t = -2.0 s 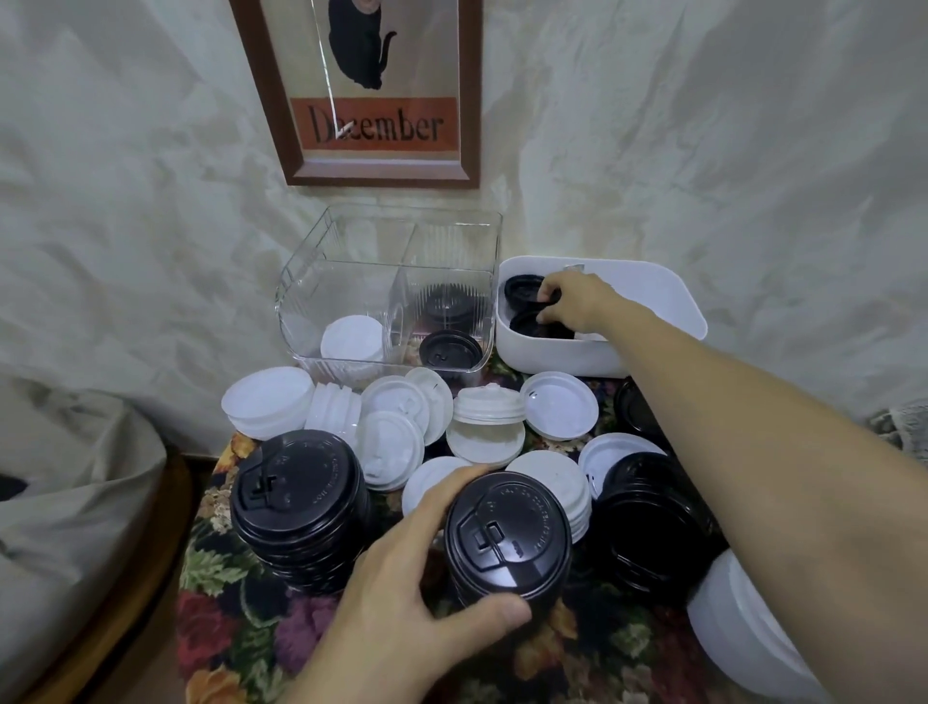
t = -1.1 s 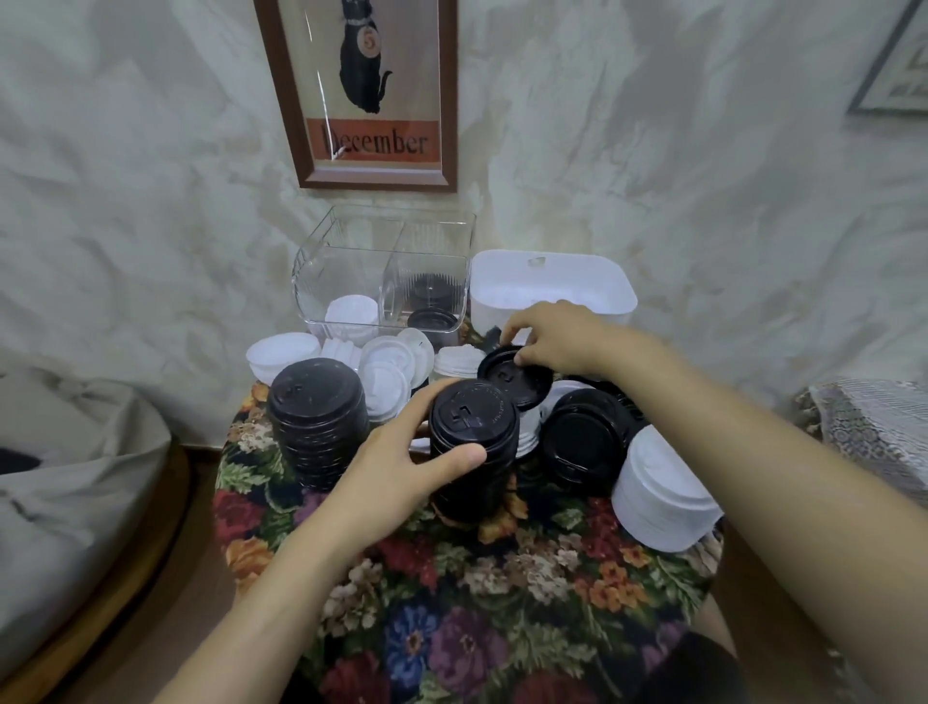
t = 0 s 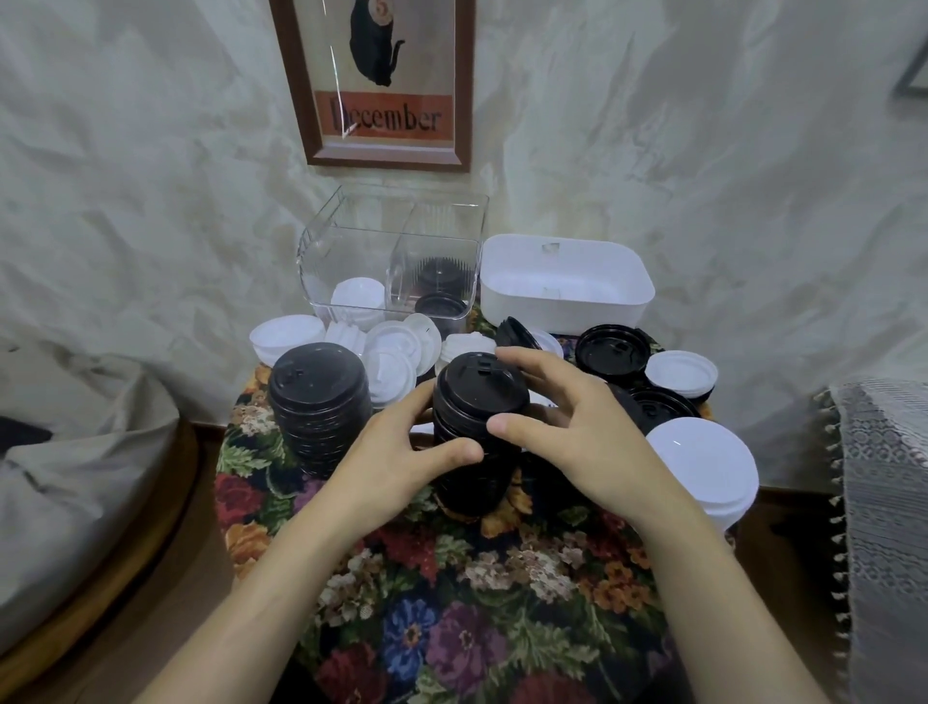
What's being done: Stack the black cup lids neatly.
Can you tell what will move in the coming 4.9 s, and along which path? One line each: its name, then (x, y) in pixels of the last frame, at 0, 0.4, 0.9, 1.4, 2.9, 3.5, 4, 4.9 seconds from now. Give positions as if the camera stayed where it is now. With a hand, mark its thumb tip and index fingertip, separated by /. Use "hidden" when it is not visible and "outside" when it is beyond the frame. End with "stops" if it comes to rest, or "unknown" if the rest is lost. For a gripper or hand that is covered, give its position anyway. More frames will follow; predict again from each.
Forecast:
left hand: (491, 443)/(475, 379) (491, 448)/(475, 379) (490, 454)/(479, 382) (489, 467)/(482, 390) (493, 471)/(483, 390) (456, 409)/(462, 363) (456, 427)/(467, 372) (480, 432)/(472, 369)
right hand: (489, 422)/(490, 352) (485, 424)/(489, 345) (477, 424)/(487, 347) (475, 431)/(480, 347) (458, 435)/(489, 360) (477, 428)/(490, 357) (484, 444)/(488, 372) (509, 430)/(504, 377)

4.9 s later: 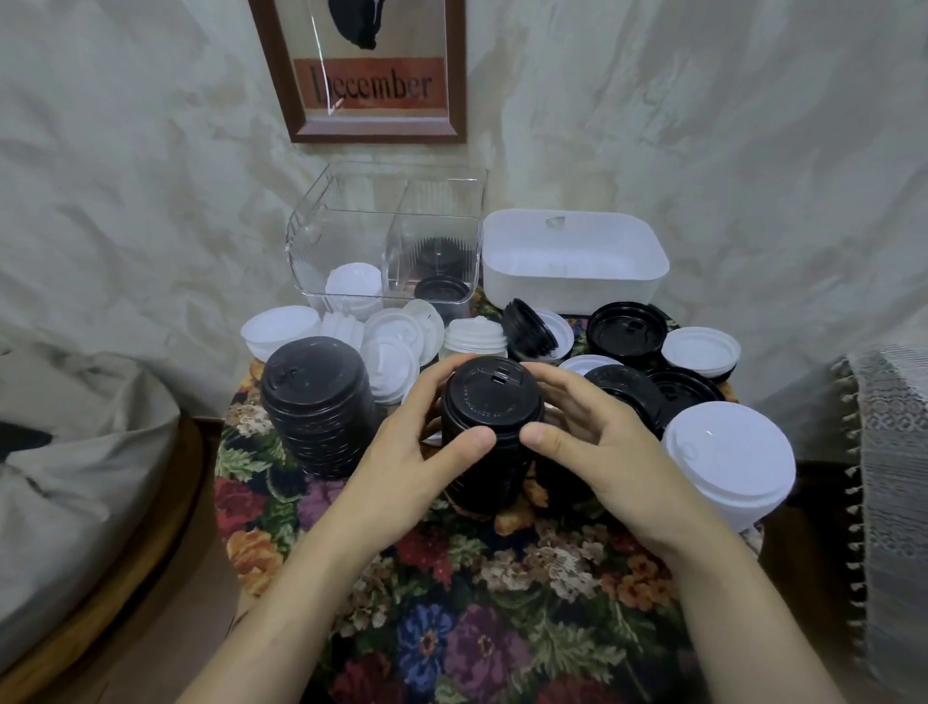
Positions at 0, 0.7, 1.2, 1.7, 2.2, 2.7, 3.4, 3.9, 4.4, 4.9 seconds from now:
black cup lid: (528, 328) (518, 323) (526, 312) (500, 359) (491, 366) (488, 370) (489, 379) (489, 382) (490, 389) (486, 382)
left hand: (493, 430)/(480, 359) (486, 428)/(473, 359) (485, 429)/(473, 360) (494, 424)/(467, 345) (497, 430)/(486, 364) (499, 434)/(485, 370) (495, 461)/(488, 375) (493, 459)/(484, 379) (491, 462)/(482, 383) (468, 405)/(458, 337)
right hand: (524, 426)/(515, 367) (528, 340)/(522, 335) (571, 321)/(555, 278) (528, 352)/(505, 321) (485, 409)/(498, 323) (471, 411)/(486, 328) (488, 423)/(486, 344) (476, 420)/(483, 340) (470, 434)/(491, 332) (505, 404)/(500, 338)

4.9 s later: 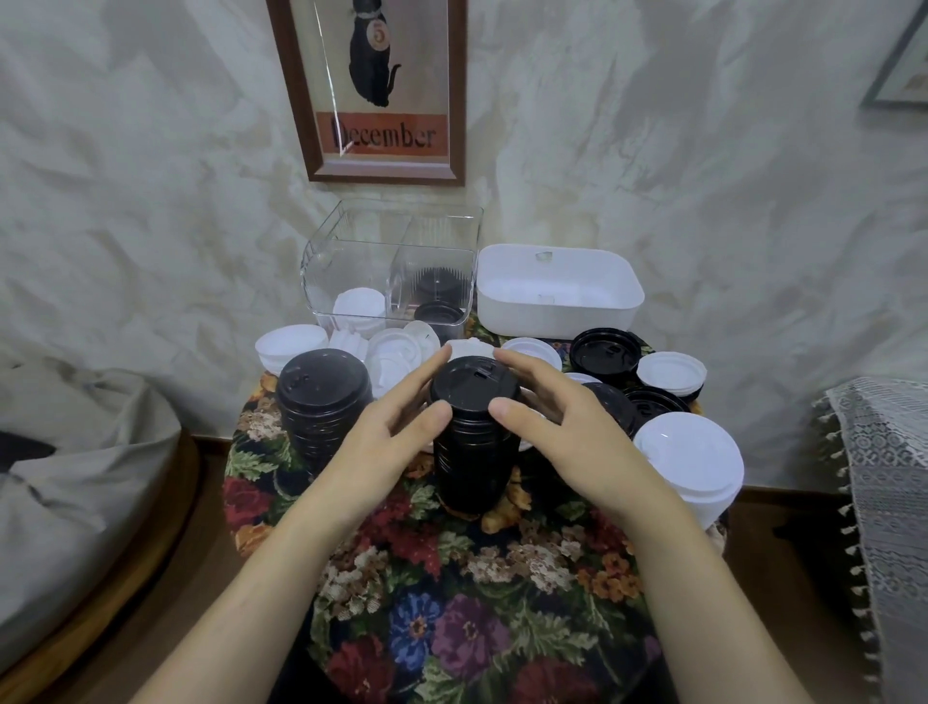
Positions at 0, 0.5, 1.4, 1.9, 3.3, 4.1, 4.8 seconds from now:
black cup lid: (474, 383) (478, 393) (471, 380) (475, 374) (478, 413) (485, 403) (470, 396)
left hand: (459, 405)/(452, 349) (466, 423)/(466, 370) (462, 406)/(450, 358) (459, 401)/(452, 349) (480, 424)/(478, 374) (479, 473)/(471, 402) (477, 477)/(441, 392)
right hand: (490, 403)/(488, 350) (490, 410)/(487, 363) (509, 386)/(489, 360) (516, 369)/(497, 350) (493, 407)/(479, 383) (484, 467)/(505, 396) (537, 467)/(541, 422)

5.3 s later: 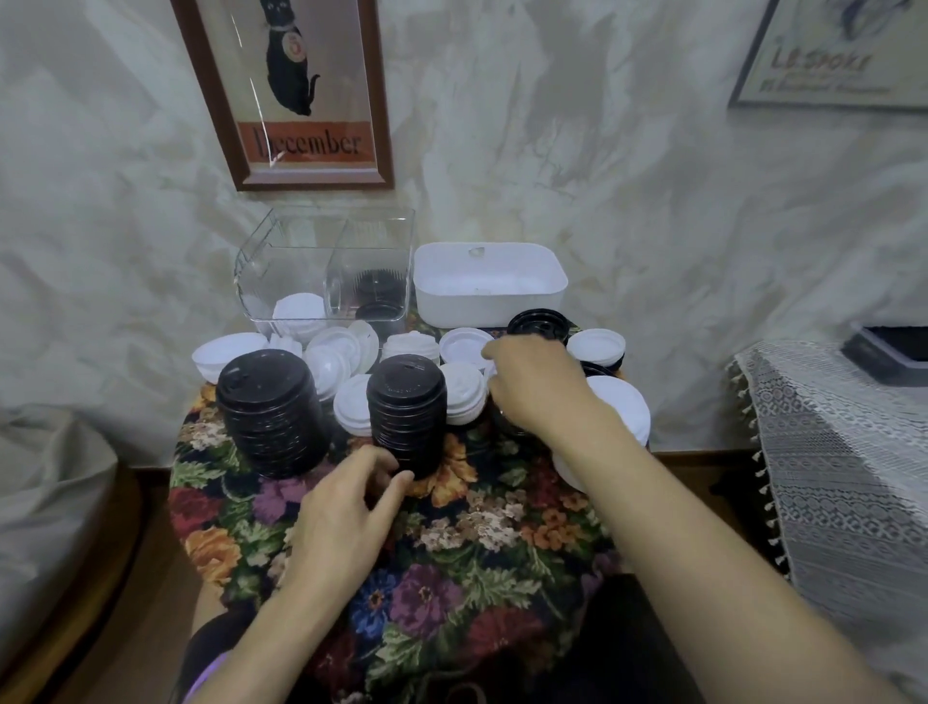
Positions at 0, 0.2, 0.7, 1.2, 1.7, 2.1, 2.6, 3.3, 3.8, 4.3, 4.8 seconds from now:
tall wide stack of black lids: (273, 412) (273, 412) (273, 412) (273, 412) (273, 412) (273, 412) (269, 423) (294, 438) (299, 436) stops
short stack of black lids: (512, 415) (521, 403) (525, 381) (523, 373) (520, 372) (453, 291) (279, 342) (284, 375) (280, 381) stops
left hand: (408, 477)/(396, 474) (440, 489)/(436, 484) (522, 487)/(517, 457) (532, 469)/(525, 427) (486, 479)/(494, 457) (306, 397)/(292, 420) (296, 402)/(237, 355) (318, 432)/(240, 376) (304, 421)/(263, 376) (304, 429)/(279, 378) (302, 431)/(278, 375)
right hand: (511, 377)/(499, 368) (526, 394)/(526, 374) (517, 375)/(524, 355) (527, 363)/(532, 353) (523, 361)/(523, 356) (464, 276)/(460, 275) (299, 319)/(288, 329) (298, 351)/(288, 357) (276, 387)/(268, 343) (292, 423)/(274, 337) (286, 424)/(277, 367)

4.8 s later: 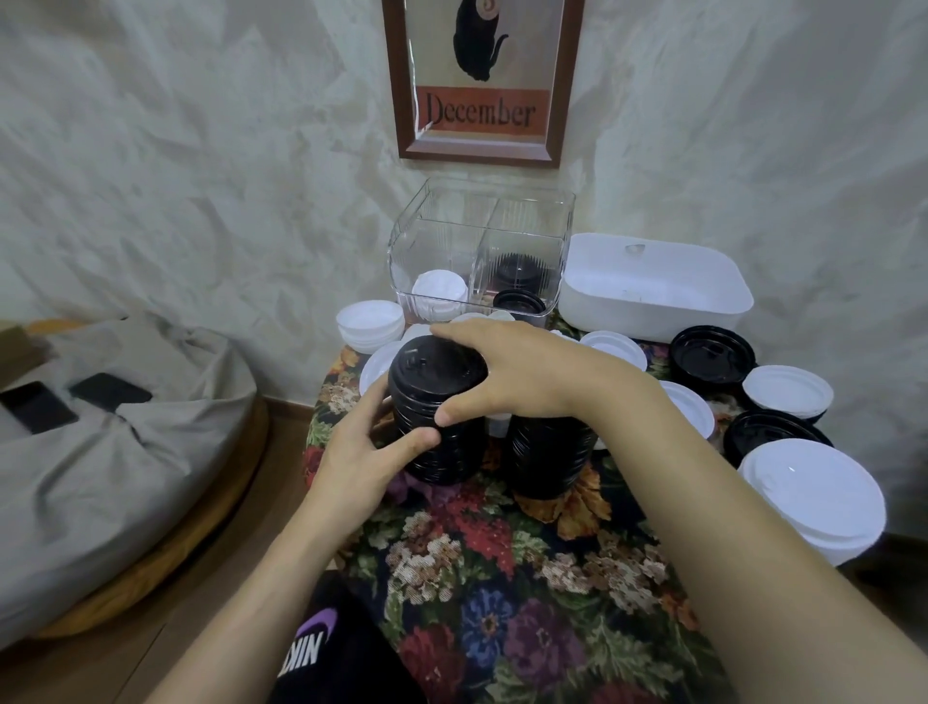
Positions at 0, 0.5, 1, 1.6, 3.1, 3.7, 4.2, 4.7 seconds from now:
tall narrow stack of black lids: (548, 456) (548, 456) (548, 456) (548, 456) (645, 452) (650, 444) stops
tall wide stack of black lids: (439, 433) (443, 427) (440, 427) (437, 426) (441, 417) (441, 422) (447, 428) (489, 456)
short stack of black lids: (436, 379) (443, 377) (438, 383) (437, 385) (442, 381) (439, 379) (448, 387) (491, 418)
left hand: (444, 429)/(426, 362) (441, 423)/(424, 352) (450, 436)/(425, 361) (448, 438)/(420, 355) (456, 420)/(422, 343) (457, 420)/(412, 332) (474, 455)/(430, 357) (507, 486)/(478, 383)
right hand: (433, 420)/(426, 354) (447, 399)/(434, 322) (439, 422)/(433, 330) (425, 420)/(446, 351) (600, 453)/(691, 368) (428, 394)/(431, 320) (434, 425)/(450, 330) (481, 455)/(498, 356)

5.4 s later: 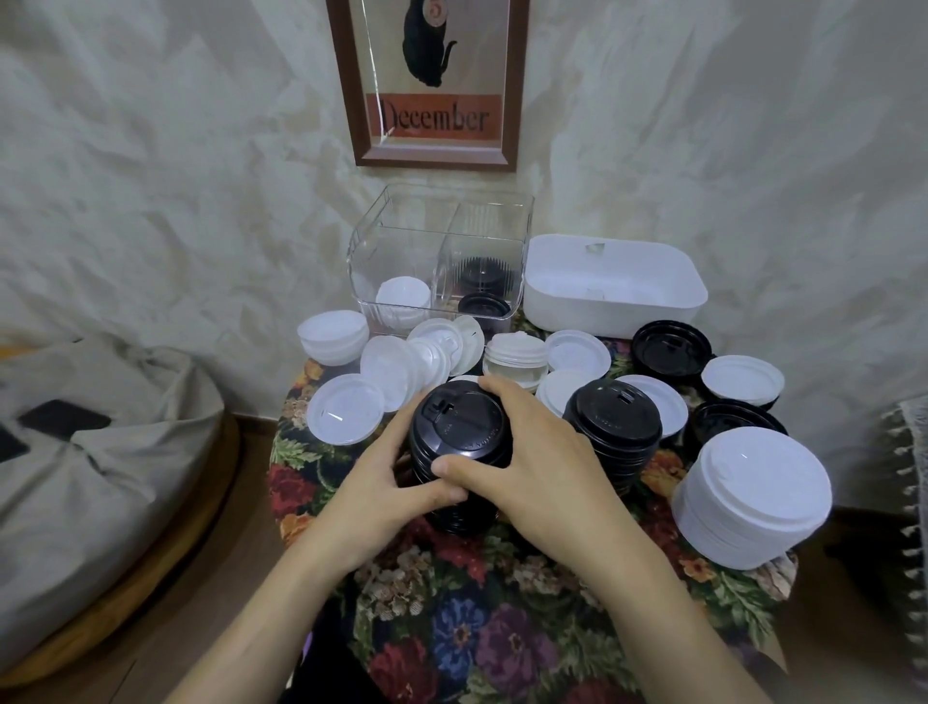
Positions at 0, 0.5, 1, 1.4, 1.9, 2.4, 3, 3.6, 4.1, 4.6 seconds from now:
tall wide stack of black lids: (458, 464) (457, 468) (460, 472) (454, 473) (458, 475) (467, 466) (502, 459) (516, 457) (514, 408) (505, 456)
short stack of black lids: (460, 427) (458, 425) (461, 422) (452, 427) (456, 427) (465, 428) (498, 425) (517, 421) (509, 395) (508, 420)
black cup lid: (671, 348) (671, 348) (671, 348) (671, 348) (671, 348) (670, 344) (668, 340) (629, 302) (512, 465) (535, 680)
left hand: (471, 490)/(452, 401) (465, 488)/(458, 404) (434, 424)/(446, 376) (427, 425)/(445, 387) (454, 442)/(460, 385) (481, 464)/(454, 377) (512, 469)/(493, 383) (530, 458)/(507, 371) (519, 426)/(496, 373) (523, 457)/(495, 374)
right hand: (432, 462)/(469, 370) (429, 461)/(461, 379) (454, 446)/(456, 375) (440, 457)/(450, 398) (451, 466)/(462, 392) (592, 317)/(590, 279) (654, 379)/(657, 342) (654, 282)/(642, 293) (510, 382)/(497, 357) (547, 500)/(535, 481)

